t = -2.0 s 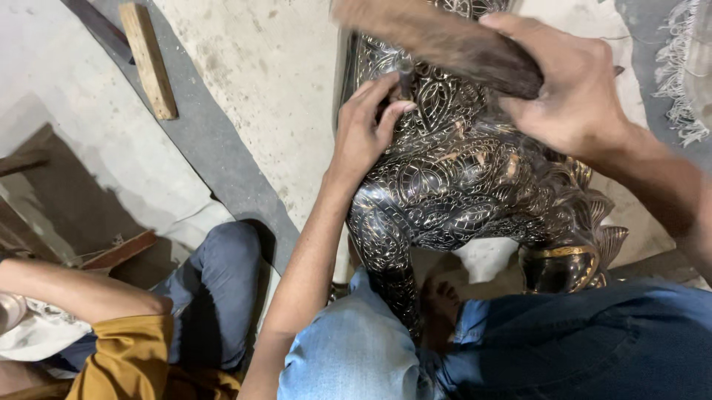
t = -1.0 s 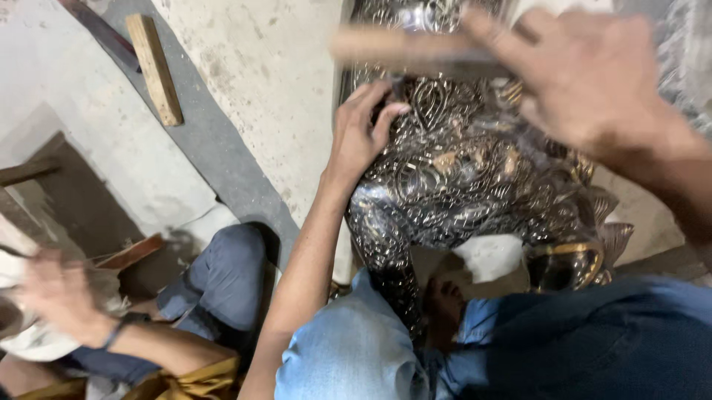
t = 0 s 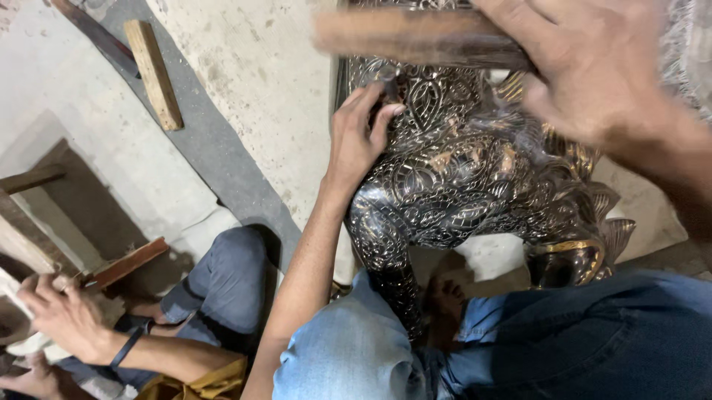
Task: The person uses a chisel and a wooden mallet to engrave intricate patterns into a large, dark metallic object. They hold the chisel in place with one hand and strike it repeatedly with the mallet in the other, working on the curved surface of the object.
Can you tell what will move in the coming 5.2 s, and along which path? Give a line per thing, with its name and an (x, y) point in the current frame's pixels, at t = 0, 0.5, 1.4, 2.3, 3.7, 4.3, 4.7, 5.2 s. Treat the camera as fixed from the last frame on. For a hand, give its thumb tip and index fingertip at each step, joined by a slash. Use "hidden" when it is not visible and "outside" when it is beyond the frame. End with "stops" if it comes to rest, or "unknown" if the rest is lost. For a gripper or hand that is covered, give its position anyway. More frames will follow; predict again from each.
wooden mallet stick: (432, 37) (428, 23) (422, 34) (421, 54) (482, 28) (428, 74) (460, 31) (433, 73)
small metal chisel: (389, 88) (388, 89) (392, 95) (394, 93) (407, 95) (400, 104) (404, 95) (402, 102)
left hand: (399, 105)/(388, 83) (400, 107)/(389, 94) (396, 108)/(389, 95) (399, 108)/(392, 88) (412, 116)/(407, 88) (407, 114)/(401, 95) (406, 114)/(404, 86) (407, 113)/(404, 89)
right hand: (523, 52)/outside (499, 74)/outside (506, 73)/(461, 39) (516, 78)/(465, 33) (487, 80)/(498, 41) (508, 82)/(502, 67) (491, 82)/(488, 40) (517, 86)/(496, 61)

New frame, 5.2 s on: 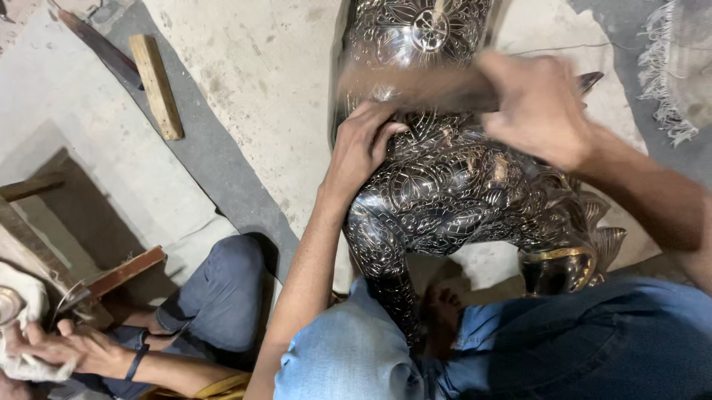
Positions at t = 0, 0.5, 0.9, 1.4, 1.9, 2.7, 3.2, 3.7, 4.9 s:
wooden mallet stick: (428, 87) (423, 88) (442, 54) (414, 95) (411, 76) (417, 80) (431, 58) (408, 95) (443, 46)
left hand: (404, 125)/(400, 102) (400, 125)/(395, 104) (393, 125)/(391, 100) (398, 124)/(393, 106) (396, 126)/(393, 106) (390, 125)/(386, 105) (394, 126)/(392, 103) (395, 123)/(390, 102) (393, 124)/(384, 104)
right hand: (509, 99)/(488, 76) (502, 92)/(498, 77) (472, 97)/(465, 60) (494, 96)/(486, 85) (487, 94)/(477, 71) (498, 90)/(493, 77) (470, 101)/(459, 60) (484, 101)/(485, 82) (464, 91)/(458, 52)

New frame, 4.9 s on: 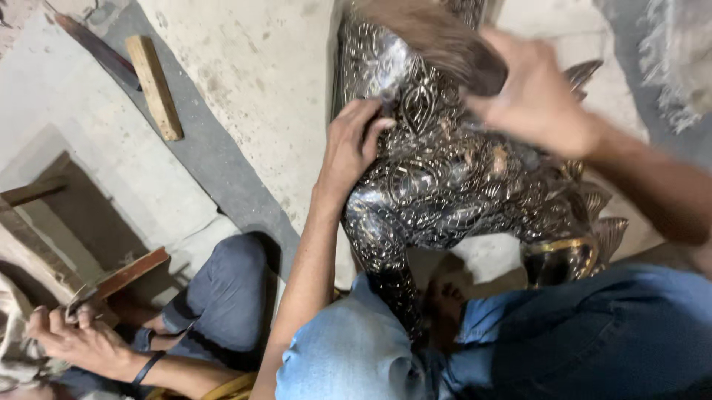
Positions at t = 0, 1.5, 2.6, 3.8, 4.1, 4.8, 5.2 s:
wooden mallet stick: (439, 39) (434, 58) (426, 96) (510, 99) (492, 100) (531, 86) (543, 67)
small metal chisel: (387, 102) (391, 106) hidden (424, 114) stops
left hand: (391, 120)/(381, 99) (391, 123)/(389, 100) (389, 127)/(388, 120) (412, 131)/(424, 109) (411, 129)/(424, 108) (404, 129)/(420, 108) (393, 126)/(419, 114)
right hand: (461, 84)/(454, 45) (475, 96)/(467, 56) (476, 87)/(479, 61) (506, 142)/(536, 119) (517, 121)/(531, 106) (506, 116)/(517, 96) (504, 106)/(517, 92)

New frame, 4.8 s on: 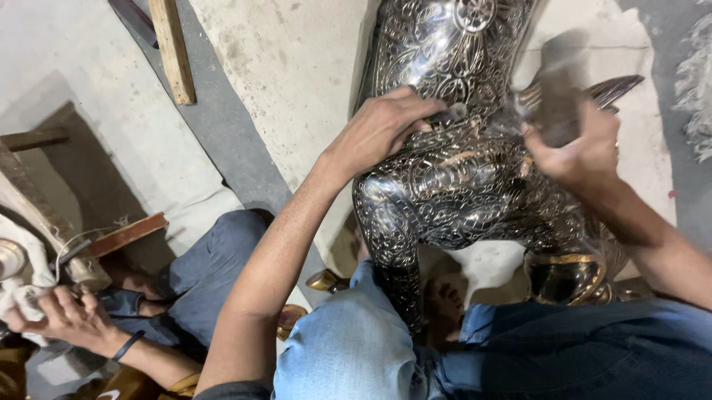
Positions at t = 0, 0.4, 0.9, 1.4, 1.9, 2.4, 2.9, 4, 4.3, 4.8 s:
wooden mallet stick: (560, 94) (576, 77) (495, 109) (524, 87) (578, 80) (516, 100) (488, 107) (494, 99) (508, 77) (443, 57)
small metal chisel: (449, 113) (449, 114) (450, 116) (450, 117) (453, 117) (452, 116) hidden hidden (429, 95) (423, 101)
left hand: (424, 124)/(443, 104) (412, 118)/(441, 109) (420, 122)/(441, 105) (422, 126)/(439, 111) (426, 131)/(439, 110) (426, 120)/(450, 108) (432, 121)/(435, 120) (429, 128)/(437, 105) (425, 123)/(425, 90) (420, 122)/(422, 95)
right hand: (529, 123)/(544, 104) (530, 112)/(544, 99) (539, 119)/(540, 102) (533, 108)/(550, 96) (528, 116)/(534, 107) (525, 123)/(530, 103) (518, 115)/(531, 110) (544, 112)/(549, 84) (539, 112)/(550, 80) (524, 82)/(502, 18)

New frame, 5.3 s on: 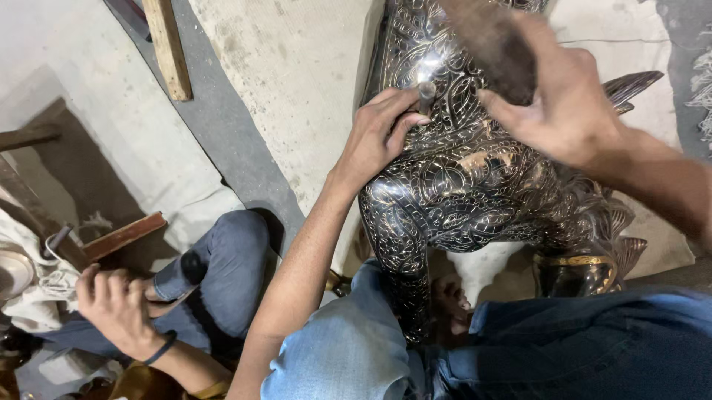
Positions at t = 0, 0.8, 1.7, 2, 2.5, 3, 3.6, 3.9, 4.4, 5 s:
wooden mallet stick: (495, 47) (476, 39) (425, 83) (491, 36) (454, 47) (438, 80) (437, 83) (442, 47) (448, 50) (451, 32)
small metal chisel: (425, 98) (422, 102) (418, 101) (417, 100) (416, 98) (414, 107) (414, 103) (414, 100) (415, 97) (410, 101)
left hand: (422, 117)/(423, 90) (422, 122)/(423, 99) (422, 122)/(420, 112) (421, 121)/(422, 95) (418, 118)/(417, 94) (416, 119)/(420, 103) (416, 119)/(418, 105) (413, 118)/(414, 94) (415, 120)/(412, 94) (412, 121)/(406, 101)
right hand: (476, 82)/outside (496, 70)/outside (521, 89)/(467, 46) (503, 75)/outside (527, 80)/(493, 35) (508, 81)/(468, 48) (499, 99)/(460, 61) (515, 104)/(494, 13) (526, 97)/(495, 28) (530, 75)/outside

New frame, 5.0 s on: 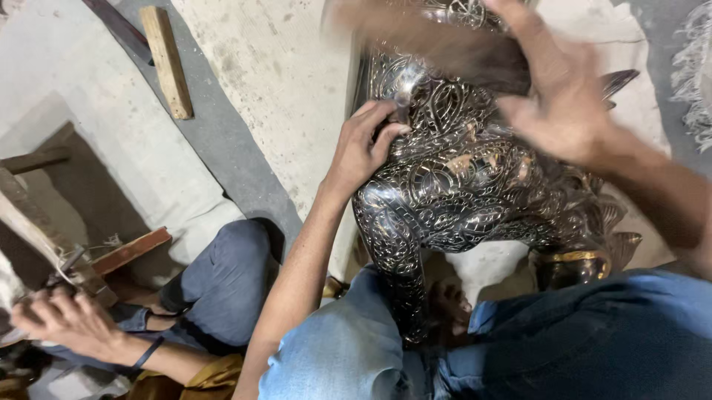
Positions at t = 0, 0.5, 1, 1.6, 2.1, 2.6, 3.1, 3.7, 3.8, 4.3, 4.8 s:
wooden mallet stick: (434, 42) (437, 54) (429, 42) (416, 82) (406, 80) (399, 71) (402, 64) (405, 78) (403, 67) (405, 100) (407, 94)
small metal chisel: (400, 109) (397, 107) (396, 108) (393, 112) (390, 113) (386, 110) (386, 109) (388, 113) (385, 109) hidden hidden
right hand: (512, 79)/outside (517, 89)/(489, 12) (503, 86)/(477, 12) (498, 106)/(455, 52) (494, 80)/(443, 36) (483, 83)/(448, 15) (486, 98)/(448, 32) (492, 82)/(447, 38) (477, 102)/(442, 33) (485, 112)/(440, 54) (490, 81)/(442, 48)

